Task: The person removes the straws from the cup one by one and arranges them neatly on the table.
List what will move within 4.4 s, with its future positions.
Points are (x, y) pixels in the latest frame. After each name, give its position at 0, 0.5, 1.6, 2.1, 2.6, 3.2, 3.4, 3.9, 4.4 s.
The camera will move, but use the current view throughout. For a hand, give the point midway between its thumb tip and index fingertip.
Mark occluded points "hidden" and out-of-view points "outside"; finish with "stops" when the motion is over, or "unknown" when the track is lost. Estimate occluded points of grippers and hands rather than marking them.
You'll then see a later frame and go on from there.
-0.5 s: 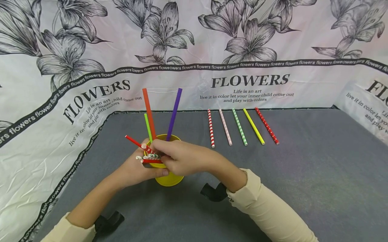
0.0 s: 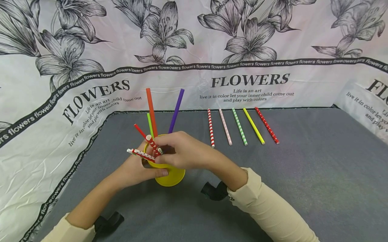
red straw with white hearts: (156, 149) (156, 137) (159, 109) (160, 88) (170, 75) (201, 58) (212, 57) (243, 57) (274, 67)
right hand: (158, 160) (154, 147) (165, 121) (175, 106) (191, 97) (222, 80) (231, 77) (258, 72) (287, 78)

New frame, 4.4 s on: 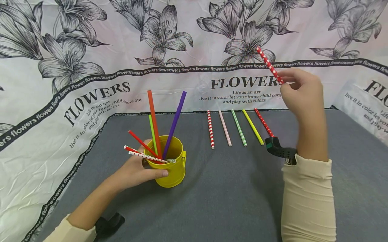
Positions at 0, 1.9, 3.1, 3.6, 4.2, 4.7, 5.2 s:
red straw with white hearts: (272, 69) (281, 122) (277, 124) stops
long purple straw: (175, 125) (175, 125) (175, 125) (175, 125) (171, 123) (164, 124) (160, 129)
right hand: (285, 79) (286, 122) (285, 117) (237, 98) (173, 130) (163, 142) (161, 151)

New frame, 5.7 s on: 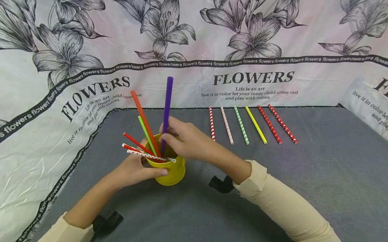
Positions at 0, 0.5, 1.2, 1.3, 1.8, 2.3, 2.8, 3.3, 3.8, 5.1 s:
long purple straw: (166, 116) (170, 112) (180, 98) (180, 98) (185, 82) (193, 89) (211, 101) (236, 108) (256, 112) (301, 122)
right hand: (165, 138) (167, 132) (175, 121) (176, 120) (185, 109) (199, 106) (217, 106) (239, 109) (260, 112) (306, 123)

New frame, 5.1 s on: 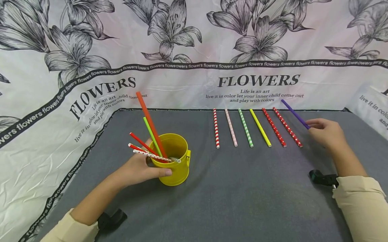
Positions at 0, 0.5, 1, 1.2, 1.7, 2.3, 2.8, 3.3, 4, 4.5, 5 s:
long purple straw: (307, 126) (309, 130) (306, 135) stops
long orange straw: (152, 124) (152, 124) (152, 124) (152, 124) (152, 124) (152, 124) (152, 124) (152, 124) (158, 124) (151, 132) (152, 133)
right hand: (311, 126) (314, 131) (312, 135) (312, 134) (310, 131) (277, 120) (201, 122) (163, 129) (163, 134) (164, 152) (164, 150)

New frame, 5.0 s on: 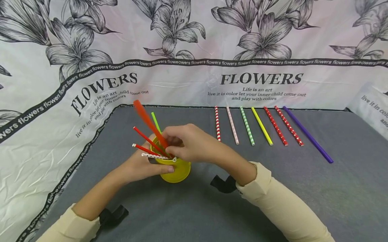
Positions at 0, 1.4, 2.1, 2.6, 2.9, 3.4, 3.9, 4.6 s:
long orange straw: (155, 130) (186, 83) (188, 99) (208, 109) (217, 111) (237, 113) (260, 115) (295, 119)
right hand: (167, 147) (188, 108) (195, 110) (214, 114) (222, 113) (239, 113) (261, 113) (295, 117)

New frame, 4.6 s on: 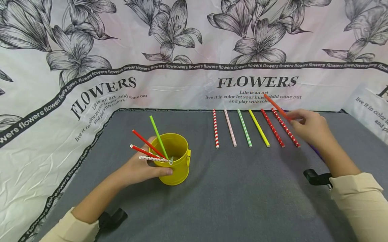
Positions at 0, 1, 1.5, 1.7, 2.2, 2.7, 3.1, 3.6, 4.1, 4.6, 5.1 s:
long orange straw: (290, 121) hidden hidden (317, 138) stops
dark green and white striped straw: (171, 160) (171, 160) (171, 160) (171, 160) (171, 160) (171, 160) (171, 160) (170, 161) (175, 159) (189, 145) (209, 133)

